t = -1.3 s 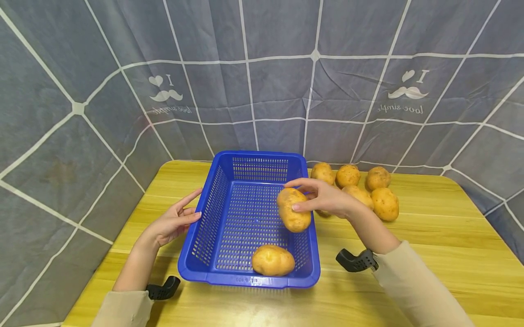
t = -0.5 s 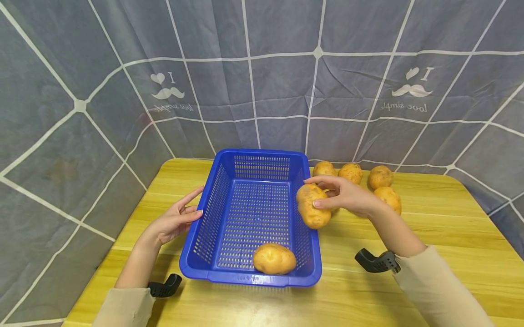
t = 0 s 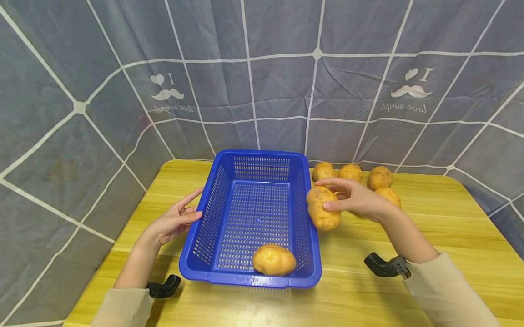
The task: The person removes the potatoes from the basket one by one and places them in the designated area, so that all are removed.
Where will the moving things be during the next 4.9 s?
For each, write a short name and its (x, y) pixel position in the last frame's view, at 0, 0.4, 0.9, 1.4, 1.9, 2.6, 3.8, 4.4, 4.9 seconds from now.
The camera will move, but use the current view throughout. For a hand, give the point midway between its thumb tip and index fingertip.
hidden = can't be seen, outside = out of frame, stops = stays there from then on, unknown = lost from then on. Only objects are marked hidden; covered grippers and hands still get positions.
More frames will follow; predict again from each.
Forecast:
brownish yellow potato: (323, 209) (335, 214) (339, 224) (341, 228) (340, 233) (340, 234) (333, 234) stops
right hand: (317, 197) (329, 202) (334, 211) (335, 217) (334, 222) (333, 223) (333, 223) (340, 213) (333, 202)

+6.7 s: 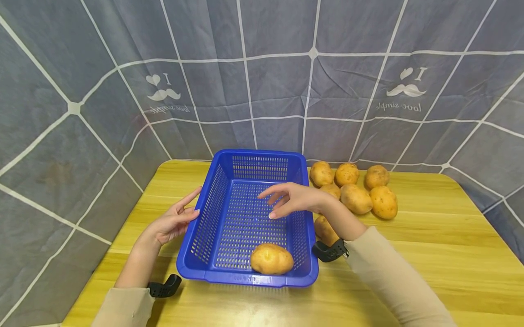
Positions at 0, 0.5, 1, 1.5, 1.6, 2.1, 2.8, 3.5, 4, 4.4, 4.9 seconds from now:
bright yellow potato: (272, 260) (272, 260) (272, 260) (272, 259) (272, 259) (271, 258) (263, 250) (253, 243) (252, 240) (256, 236) (267, 233)
right hand: (261, 208) (251, 220) (252, 245) (255, 258) (256, 259) (257, 259) (248, 248) (240, 239) (240, 235) (244, 229) (255, 225)

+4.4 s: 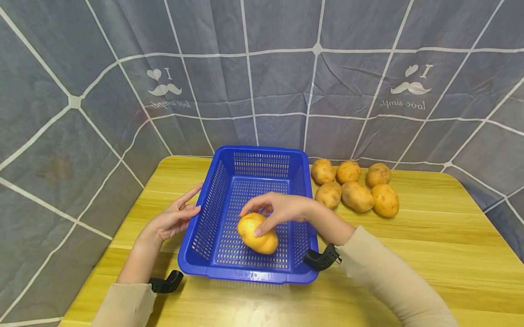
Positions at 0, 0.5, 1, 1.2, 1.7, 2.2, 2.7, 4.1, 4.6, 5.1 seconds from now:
bright yellow potato: (258, 233) (268, 230) (278, 225) (283, 223) (297, 220) (312, 219) (323, 221) (357, 231) (367, 232) (371, 233)
right hand: (246, 227) (257, 222) (267, 216) (272, 214) (287, 210) (303, 207) (315, 208) (352, 218) (362, 220) (367, 222)

